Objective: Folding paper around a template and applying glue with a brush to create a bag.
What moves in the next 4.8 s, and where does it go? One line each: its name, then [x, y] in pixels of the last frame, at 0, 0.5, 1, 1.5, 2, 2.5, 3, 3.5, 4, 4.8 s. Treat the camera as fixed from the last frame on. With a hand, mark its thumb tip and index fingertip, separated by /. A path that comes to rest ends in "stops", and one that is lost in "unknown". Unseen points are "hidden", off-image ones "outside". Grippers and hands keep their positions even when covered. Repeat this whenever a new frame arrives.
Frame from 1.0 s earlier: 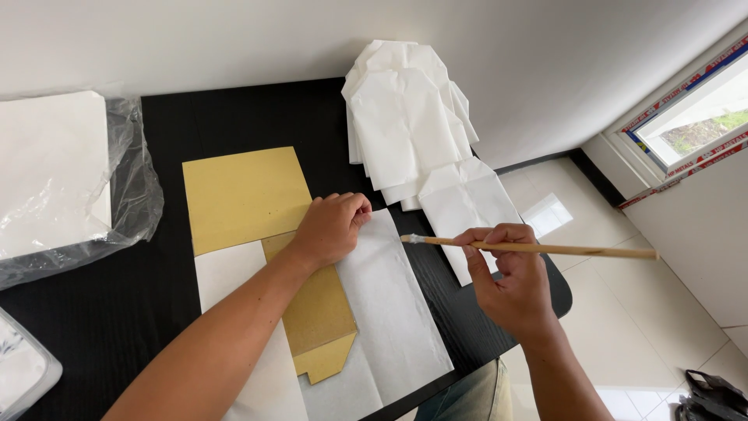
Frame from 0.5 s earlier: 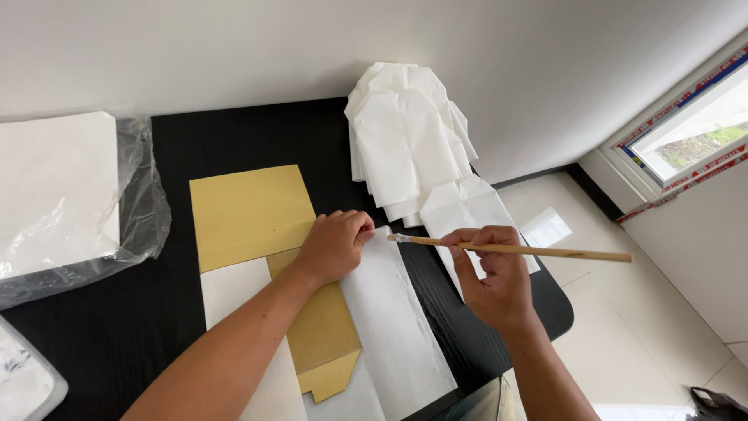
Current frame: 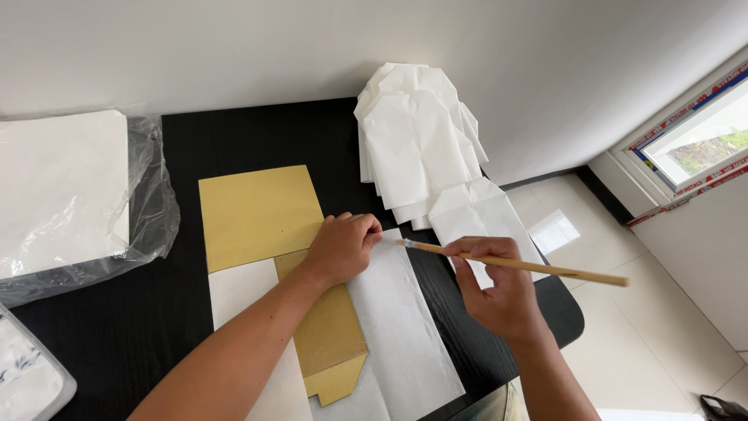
long wooden glue brush: [512, 263] [545, 263] [603, 307] [637, 360] [461, 381] outside outside outside stops
left hand: [379, 234]/[375, 238] [378, 235]/[375, 238] [382, 202]/[377, 211] [361, 151]/[371, 174] outside outside outside outside/[308, 412] [365, 331]/[358, 284] [333, 345]/[286, 289]
right hand: [454, 254]/[471, 256] [486, 248]/[509, 255] [558, 286]/[575, 296] [572, 321]/[585, 312] [367, 352]/[380, 342] outside outside/[14, 411] [370, 372]/[383, 329] [362, 399]/[363, 359] [424, 381]/[480, 339]

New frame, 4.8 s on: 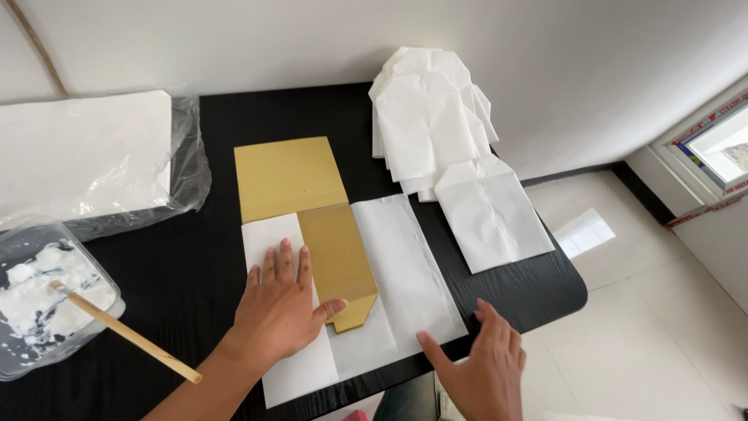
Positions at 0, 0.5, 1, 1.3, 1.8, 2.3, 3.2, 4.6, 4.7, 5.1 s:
white paper sheet: [346, 295] [348, 294] [349, 304] [353, 298] [358, 298] [325, 300] stops
left hand: [342, 298]/[303, 248] [347, 304]/[304, 251] [329, 303]/[305, 263] [319, 307]/[300, 260] [319, 290]/[300, 245] [308, 277]/[300, 236] [305, 276]/[294, 235] [312, 281]/[301, 241] [312, 282]/[300, 243] [297, 287]/[299, 279]
right hand: [424, 335]/[481, 303] [424, 288]/[446, 290] [462, 219]/[414, 257] [455, 214]/[402, 243] [430, 222]/[398, 245] [366, 230]/[353, 215] [293, 251]/[299, 220] [348, 413]/[351, 339] outside/[348, 357] [385, 342]/[373, 305]

